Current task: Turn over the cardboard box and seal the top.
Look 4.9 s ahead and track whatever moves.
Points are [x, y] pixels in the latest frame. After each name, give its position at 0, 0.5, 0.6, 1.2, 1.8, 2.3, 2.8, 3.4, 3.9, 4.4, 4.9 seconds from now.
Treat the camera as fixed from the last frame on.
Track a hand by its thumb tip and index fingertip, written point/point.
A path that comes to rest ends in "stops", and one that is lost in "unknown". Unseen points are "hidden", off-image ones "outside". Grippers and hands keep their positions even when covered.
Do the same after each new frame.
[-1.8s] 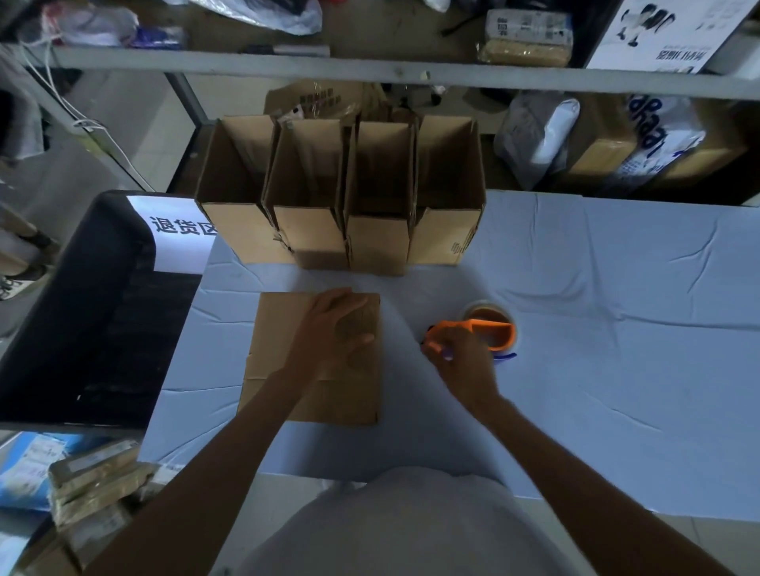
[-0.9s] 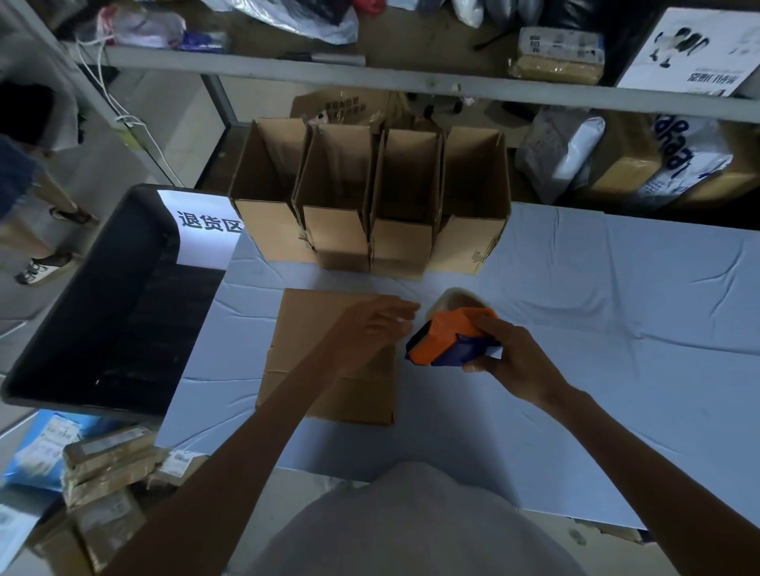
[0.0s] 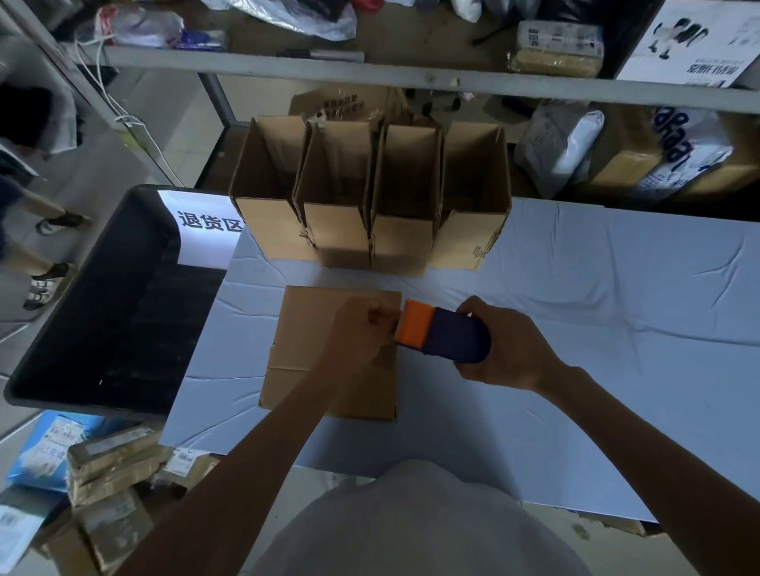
orange and blue tape dispenser: [443, 331] [455, 336] [479, 339] [474, 336] [470, 338] [447, 340] [436, 338] [484, 325] [491, 317] [474, 307] [475, 312]
left hand: [389, 318]/[396, 315] [340, 310]/[351, 323] [357, 322]/[355, 336] [365, 323]/[371, 323] [362, 321]/[340, 279] [391, 339]/[397, 321] [395, 344]/[397, 323] [394, 337]/[398, 322] [423, 288]/[425, 301] [417, 286]/[429, 301] [413, 282]/[425, 299]
right hand: [456, 367]/[455, 321] [465, 375]/[458, 329] [489, 374]/[482, 331] [495, 371]/[482, 329] [491, 369]/[479, 334] [461, 366]/[456, 337] [452, 359]/[451, 328] [493, 350]/[493, 313] [492, 357]/[488, 297] [470, 347]/[465, 285] [481, 354]/[471, 287]

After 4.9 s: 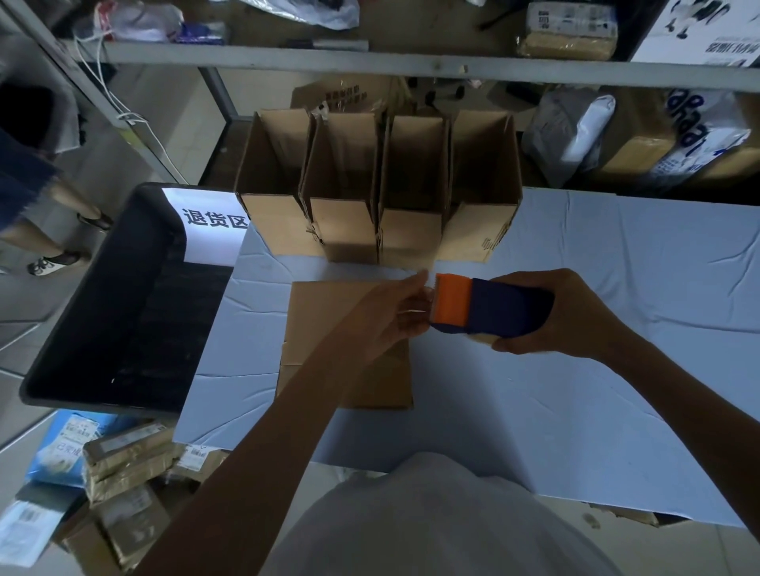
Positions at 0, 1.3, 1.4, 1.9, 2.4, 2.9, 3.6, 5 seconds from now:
orange and blue tape dispenser: [489, 306] [471, 313] [464, 316] [494, 328] [491, 340] [489, 341] [487, 343] [495, 325]
left hand: [424, 276]/[436, 294] [407, 309]/[413, 305] [396, 307]/[407, 304] [347, 324]/[354, 330] [367, 343]/[367, 344] [379, 339]/[351, 305] [404, 346]/[404, 337] [411, 341]/[387, 305]
right hand: [495, 349]/[484, 281] [479, 354]/[465, 291] [476, 353]/[461, 295] [515, 360]/[495, 316] [517, 371]/[493, 331] [512, 372]/[490, 331] [511, 372]/[490, 335] [506, 361]/[507, 312]

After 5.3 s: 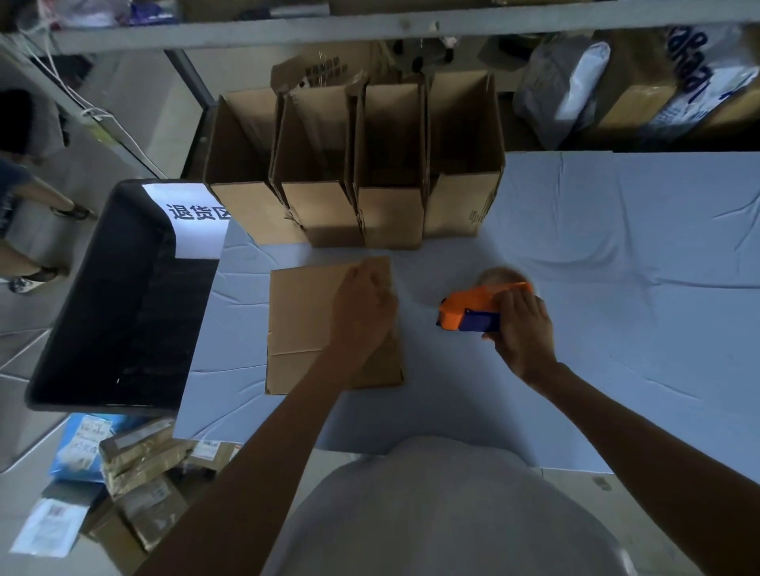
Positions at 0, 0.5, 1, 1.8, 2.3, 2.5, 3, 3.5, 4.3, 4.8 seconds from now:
orange and blue tape dispenser: [482, 305] [501, 309] stops
brown cardboard box: [332, 325] [334, 328] [351, 275] [344, 307] [322, 312] [315, 310] [322, 313] [318, 321] [314, 374] [316, 377]
left hand: [385, 292]/[379, 284] [397, 292]/[381, 268] [317, 271]/[280, 258] [322, 303]/[273, 310] [329, 331]/[270, 309] [321, 326]/[269, 307] [325, 316]/[269, 310] [292, 316]/[267, 308] [312, 331]/[315, 325] [318, 329]/[322, 321]
right hand: [491, 346]/[502, 315] [423, 353]/[437, 344] [380, 281]/[418, 240] [388, 283]/[405, 249] [344, 329]/[388, 271] [340, 343]/[384, 270] [335, 321]/[386, 270] [339, 307]/[385, 269] [340, 328]/[335, 321] [339, 329]/[346, 319]

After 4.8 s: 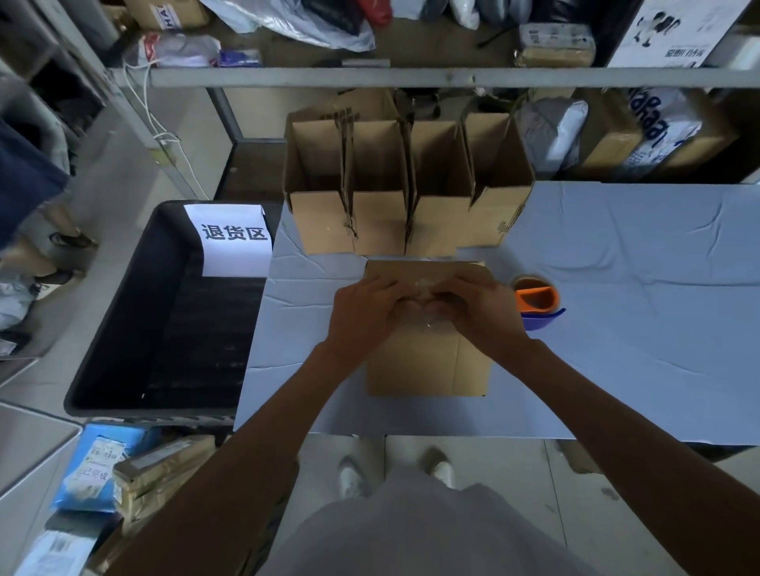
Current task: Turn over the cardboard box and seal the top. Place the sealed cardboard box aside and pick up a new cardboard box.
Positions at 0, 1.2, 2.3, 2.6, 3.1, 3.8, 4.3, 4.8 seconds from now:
brown cardboard box: [426, 328] [426, 334] [515, 276] [557, 267] [626, 206] [579, 183] [590, 178] [593, 180]
brown cardboard box: [498, 181] [498, 181] [498, 181] [498, 181] [498, 181] [498, 181] [493, 166] [495, 179]
left hand: [414, 297]/[414, 292] [410, 294]/[401, 298] [535, 250]/[488, 206] [538, 270]/[538, 211] [639, 188]/[610, 181] [581, 177]/[568, 155] [574, 143]/[566, 137] [550, 187]/[542, 200]
right hand: [433, 295]/[433, 290] [438, 295]/[443, 300] [557, 279]/[551, 235] [618, 273]/[606, 240] [701, 228]/[683, 184] [635, 182]/[623, 161] [641, 161]/[655, 133] [604, 213]/[590, 179]

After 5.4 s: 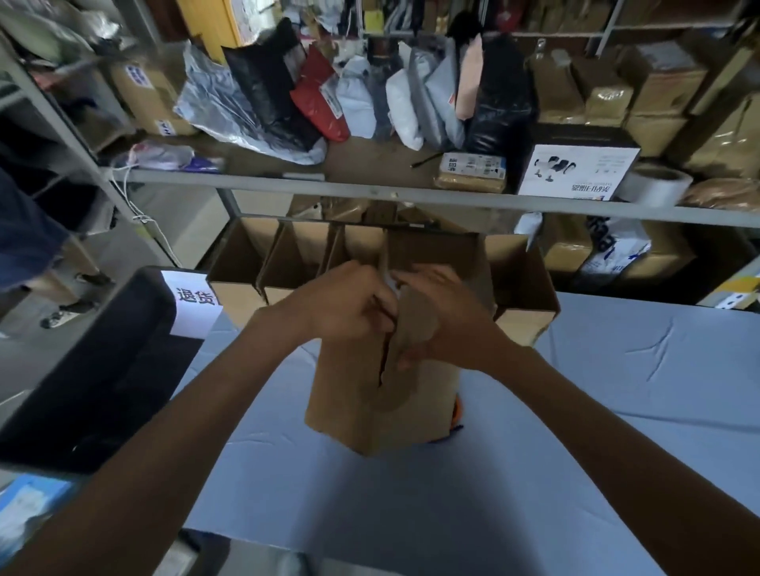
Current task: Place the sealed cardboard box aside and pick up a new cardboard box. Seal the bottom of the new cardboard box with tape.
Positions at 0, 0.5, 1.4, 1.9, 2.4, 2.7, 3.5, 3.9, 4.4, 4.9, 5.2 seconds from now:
orange and blue tape dispenser: [456, 416] [456, 416] [456, 416] [456, 416] [456, 416] [456, 416] [410, 401] [382, 393] [370, 420] [370, 406] [399, 411]
brown cardboard box: [389, 356] [282, 399] [278, 424] [284, 426] [291, 424] [291, 424] [287, 420] stops
left hand: [385, 322]/[399, 323] [264, 384]/[275, 338] [329, 389]/[332, 388] [333, 397]/[337, 402] [344, 402]/[347, 401] [343, 407]/[356, 375] [354, 408]/[361, 375] [335, 391]/[342, 387] unknown
right hand: [378, 331]/[404, 278] [295, 368]/[300, 359] [335, 410]/[332, 408] [336, 419]/[336, 417] [351, 438]/[347, 432] [350, 441]/[347, 437] [413, 430]/[416, 402] [385, 424]/[388, 383] [376, 460]/[373, 402] [385, 438]/[370, 398] [420, 442]/[406, 408]

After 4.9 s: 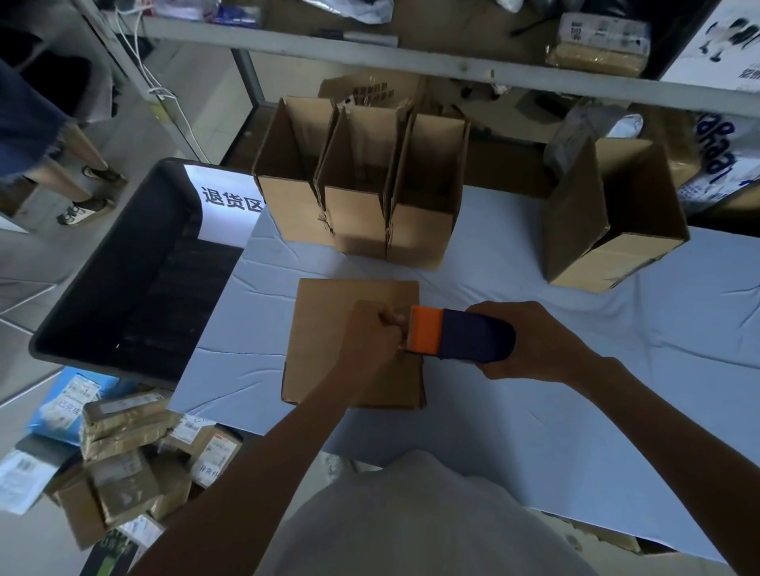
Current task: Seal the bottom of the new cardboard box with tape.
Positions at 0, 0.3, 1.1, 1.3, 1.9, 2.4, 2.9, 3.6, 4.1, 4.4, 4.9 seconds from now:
orange and blue tape dispenser: [460, 334] [487, 341] [486, 323] [484, 323] [476, 323] [472, 324] [446, 320] [450, 313] [476, 319] [459, 321] [439, 314]
left hand: [409, 345]/[385, 345] [360, 326]/[370, 335] [386, 318]/[389, 318] [392, 315]/[390, 319] [386, 316]/[378, 268] [401, 311]/[408, 315] [406, 308]/[409, 312] [409, 311]/[409, 322] [421, 344]/[403, 295] [420, 348]/[403, 292] [425, 350]/[408, 297]
right hand: [478, 369]/[461, 325] [512, 375]/[497, 338] [513, 352]/[494, 319] [511, 351]/[493, 319] [503, 350]/[485, 318] [497, 350]/[484, 319] [462, 331]/[456, 304] [463, 328]/[454, 292] [492, 342]/[489, 309] [472, 343]/[472, 308] [454, 313]/[445, 292]

